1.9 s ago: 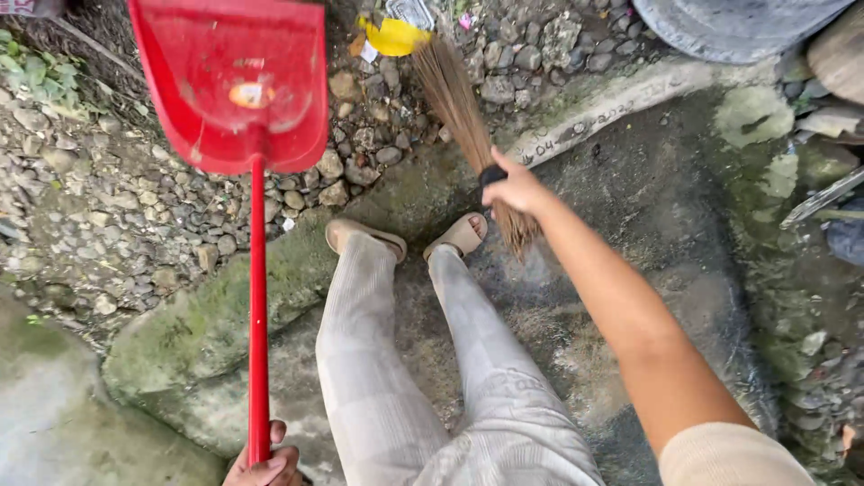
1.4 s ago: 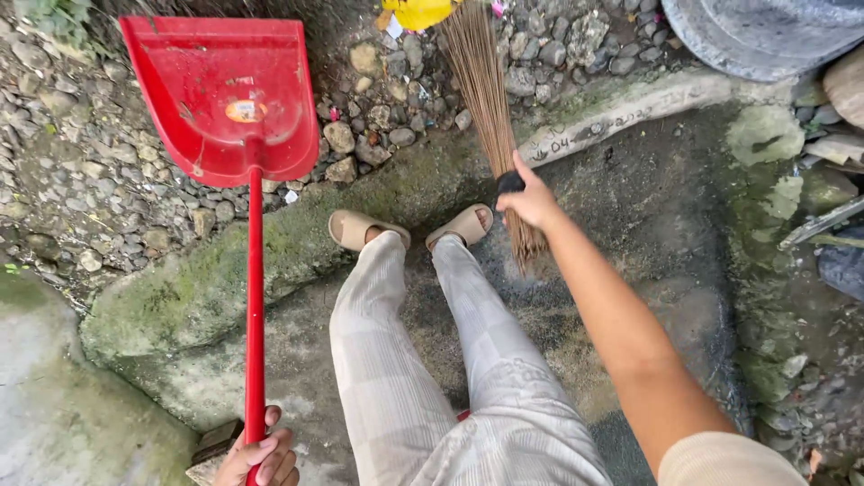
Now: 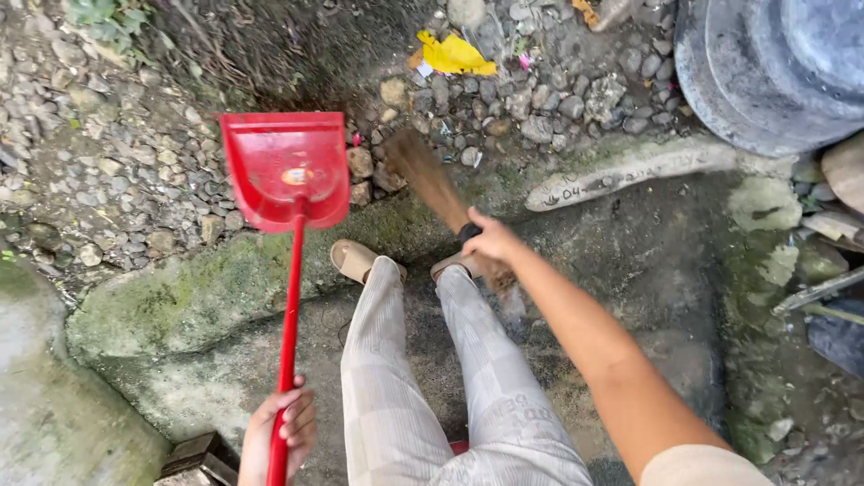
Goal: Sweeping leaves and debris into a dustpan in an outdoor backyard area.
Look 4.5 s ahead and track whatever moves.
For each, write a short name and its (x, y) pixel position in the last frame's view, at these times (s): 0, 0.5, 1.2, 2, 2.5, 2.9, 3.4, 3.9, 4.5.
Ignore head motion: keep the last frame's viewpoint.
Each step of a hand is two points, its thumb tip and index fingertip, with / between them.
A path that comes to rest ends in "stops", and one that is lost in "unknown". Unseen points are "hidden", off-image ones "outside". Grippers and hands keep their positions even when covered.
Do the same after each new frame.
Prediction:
red long-handled dustpan: (289, 173) (302, 197) (366, 179) (392, 87) (413, 63) (433, 40) outside outside outside
brown stick broom: (445, 205) (428, 223) (494, 116) (556, 94) (551, 32) (519, 28) outside outside outside
broad yellow leaf: (455, 55) (455, 55) (455, 55) (455, 55) (455, 55) outside outside outside outside
withered orange-brown leaf: (585, 11) (585, 11) (585, 11) (585, 11) (585, 11) (585, 11) outside outside outside
left hand: (290, 396)/(297, 385) (307, 393)/(331, 378) (323, 380)/(334, 371) (329, 283)/(340, 265) unknown
right hand: (470, 251)/(475, 206) (457, 261)/(455, 215) (505, 168)/(514, 122) (549, 164)/(574, 110) (546, 91)/(568, 50) (523, 69)/(539, 37) outside outside outside

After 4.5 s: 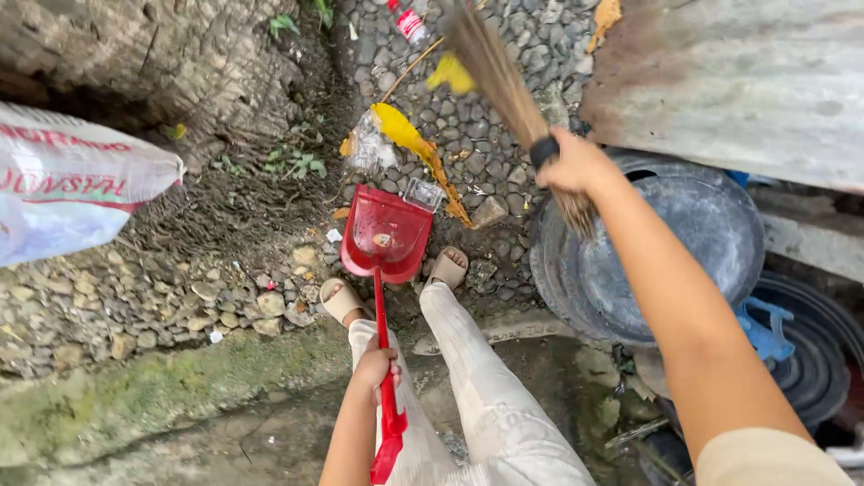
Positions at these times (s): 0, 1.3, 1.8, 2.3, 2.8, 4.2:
red long-handled dustpan: (386, 239) (389, 244) (388, 248) (377, 262) (374, 268) (362, 274)
brown stick broom: (520, 115) (509, 242) (475, 276) (445, 210) (489, 269) (450, 300)
broad yellow leaf: (451, 74) (443, 22) stops
long yellow leaf: (398, 128) (390, 171) (388, 173) (381, 189) (366, 235) (344, 248)
withered orange-brown leaf: (448, 189) (452, 155) (434, 201) (420, 239) (403, 265) (368, 280)
crumpled clear plastic wrapper: (370, 144) (385, 224) (383, 234) (369, 251) stops
small clear plastic tray: (424, 194) hidden hidden hidden hidden (336, 277)
small plastic bottle with red label: (410, 24) (369, 195) (372, 180) (362, 176) stops
left hand: (393, 352)/(381, 329) (416, 349)/(399, 330) (418, 352)/(399, 332) (403, 372)/(384, 353) (411, 387)/(392, 365) (422, 385)/(419, 381)
right hand: (538, 183)/(551, 127) (553, 294)/(540, 239) (507, 326)/(508, 286) (482, 268)/(481, 220) (530, 328)/(530, 280) (493, 347)/(491, 302)

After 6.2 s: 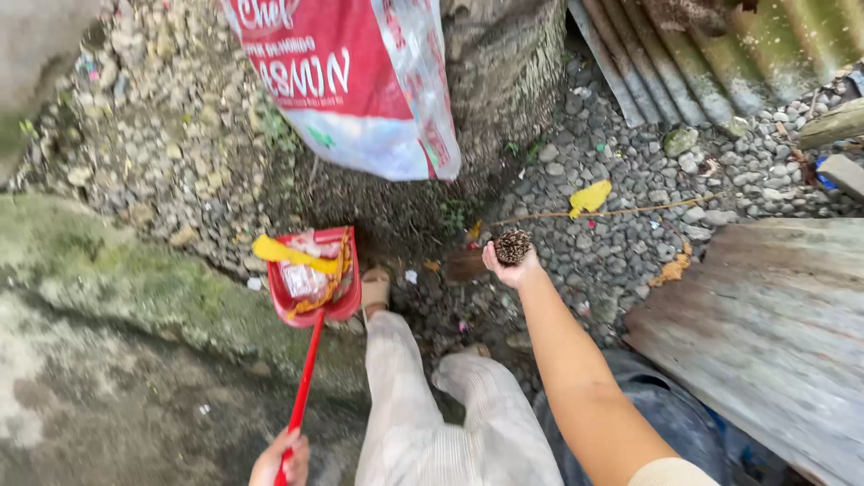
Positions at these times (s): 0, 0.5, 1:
red long-handled dustpan: (316, 279) (275, 239) (239, 204)
brown stick broom: (493, 257) (447, 212) (415, 192)
long yellow leaf: (290, 254) (249, 214) (214, 181)
withered orange-brown leaf: (331, 283) (287, 246) (251, 214)
crumpled clear plastic wrapper: (311, 251) (269, 208) (232, 170)
small clear plastic tray: (304, 279) (261, 241) (224, 207)
right hand: (511, 235)/(492, 243) (486, 154)/(479, 159) (392, 232)/(391, 206)

